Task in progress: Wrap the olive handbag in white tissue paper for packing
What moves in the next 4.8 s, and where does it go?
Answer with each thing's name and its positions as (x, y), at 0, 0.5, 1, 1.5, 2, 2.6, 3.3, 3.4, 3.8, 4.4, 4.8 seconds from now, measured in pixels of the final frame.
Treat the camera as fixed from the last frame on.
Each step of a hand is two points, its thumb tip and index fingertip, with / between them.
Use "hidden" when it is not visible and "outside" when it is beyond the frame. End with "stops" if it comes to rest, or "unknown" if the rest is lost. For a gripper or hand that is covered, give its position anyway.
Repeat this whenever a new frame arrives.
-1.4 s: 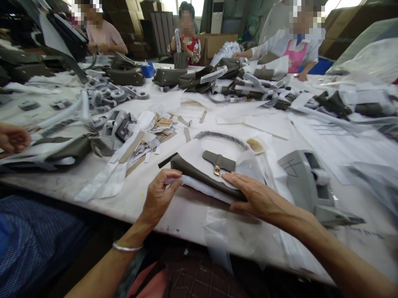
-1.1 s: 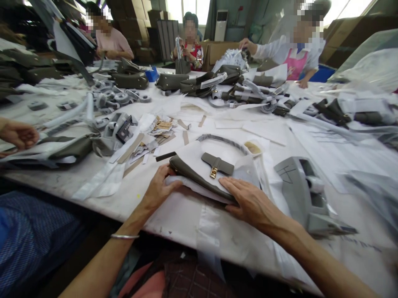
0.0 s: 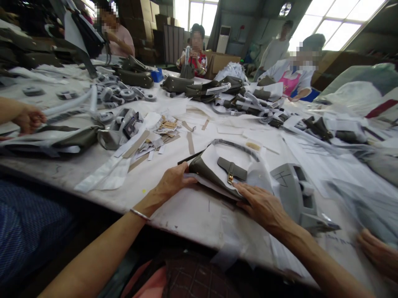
olive handbag with tissue-covered flap: (226, 175) (226, 176) (217, 176) (217, 177) (218, 178) (219, 178) (219, 171) (221, 168) (208, 154) (212, 173) (213, 180)
left hand: (194, 181)/(188, 176) (210, 181)/(216, 175) (199, 188)/(214, 182) (224, 193)/(235, 183) (225, 204)/(236, 193) (227, 205)/(240, 196) (226, 191)/(232, 179) (224, 183)/(227, 170) (206, 170)/(205, 156) (213, 193)/(226, 189) (223, 207)/(231, 205)
right hand: (242, 201)/(233, 186) (241, 199)/(233, 186) (239, 196)/(224, 186) (237, 196)/(227, 188) (247, 202)/(235, 193) (265, 203)/(261, 203) (262, 183)/(259, 182) (264, 181)/(261, 178) (245, 191)/(245, 186) (251, 172)/(247, 171) (257, 162)/(253, 160)

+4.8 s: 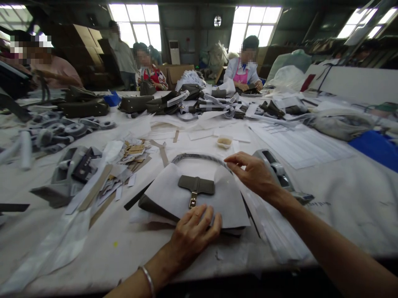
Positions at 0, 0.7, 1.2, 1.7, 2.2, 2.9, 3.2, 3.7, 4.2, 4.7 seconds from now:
white tissue paper strip: (228, 250) (228, 250) (228, 250) hidden hidden (228, 158) (229, 159) (221, 183) (221, 182) (223, 190)
left hand: (211, 224)/(220, 217) (217, 226)/(224, 219) (219, 225)/(224, 217) (219, 226)/(223, 217) (220, 215)/(223, 210) (217, 217)/(222, 209) stops
right hand: (229, 163)/(225, 162) (219, 183)/(220, 188) (221, 182)/(220, 185) (214, 178)/(213, 182) (222, 146)/(222, 142) (222, 166)/(222, 166) (225, 162)/(224, 164) (225, 191)/(226, 194) (219, 190)/(218, 176) (221, 183)/(221, 185)

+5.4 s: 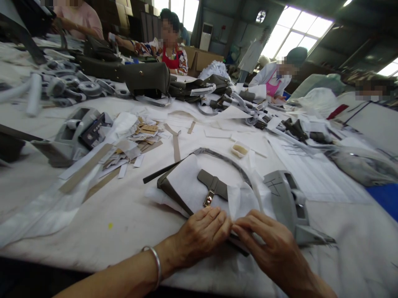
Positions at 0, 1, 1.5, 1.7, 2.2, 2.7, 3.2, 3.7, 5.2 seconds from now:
white tissue paper strip: (236, 204) (238, 214) (237, 218) (238, 218) (237, 216) stops
right hand: (238, 227)/(236, 235) (242, 216)/(239, 217) (239, 185)/(235, 188) (244, 187)/(236, 187) (240, 183)/(240, 186) (240, 180)/(241, 184) (244, 180)/(244, 183) (239, 191)/(239, 189) (238, 248)/(230, 252)

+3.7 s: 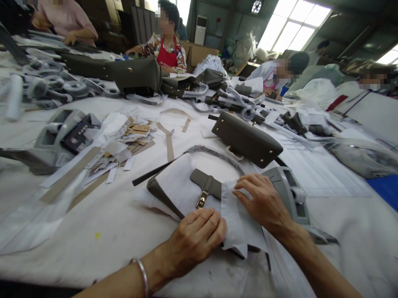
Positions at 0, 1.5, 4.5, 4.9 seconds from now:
olive handbag with tissue-covered flap: (201, 199) (201, 201) (199, 179) (203, 197)
white tissue paper strip: (233, 215) (232, 219) (177, 175) (211, 201)
left hand: (218, 234)/(224, 223) (219, 235)/(227, 224) (187, 197)/(187, 176) (187, 223)/(197, 208)
right hand: (235, 191)/(235, 189) (232, 258)/(224, 262) (236, 160)/(232, 161) (244, 170)/(244, 172)

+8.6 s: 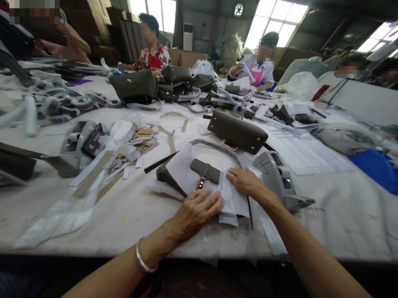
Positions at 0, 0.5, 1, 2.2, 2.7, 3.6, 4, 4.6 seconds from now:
white tissue paper strip: (227, 199) (227, 195) (225, 187) hidden hidden (231, 192) (229, 195) (229, 205)
right hand: (228, 174)/(226, 173) (231, 223)/(222, 196) (228, 213)/(221, 210) unknown

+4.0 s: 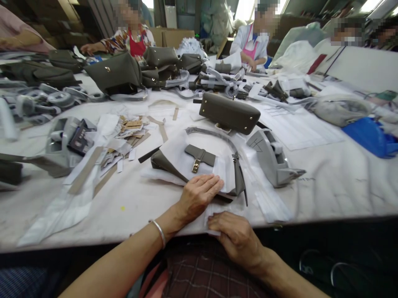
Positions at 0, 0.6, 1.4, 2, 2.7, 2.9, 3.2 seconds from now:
white tissue paper strip: (223, 175) (222, 184) (224, 177) (226, 169) (222, 178) (220, 182) (223, 180)
left hand: (217, 191)/(223, 184) (219, 194)/(223, 187) (219, 187)/(214, 194) (224, 191)/(227, 189) (230, 221)/(223, 220) (229, 250)/(228, 252) (232, 225)/(232, 218)
right hand: (221, 231)/(208, 233) (218, 214)/(211, 218) (223, 179)/(227, 189) (220, 179)/(222, 184) (218, 178)/(223, 181) stops

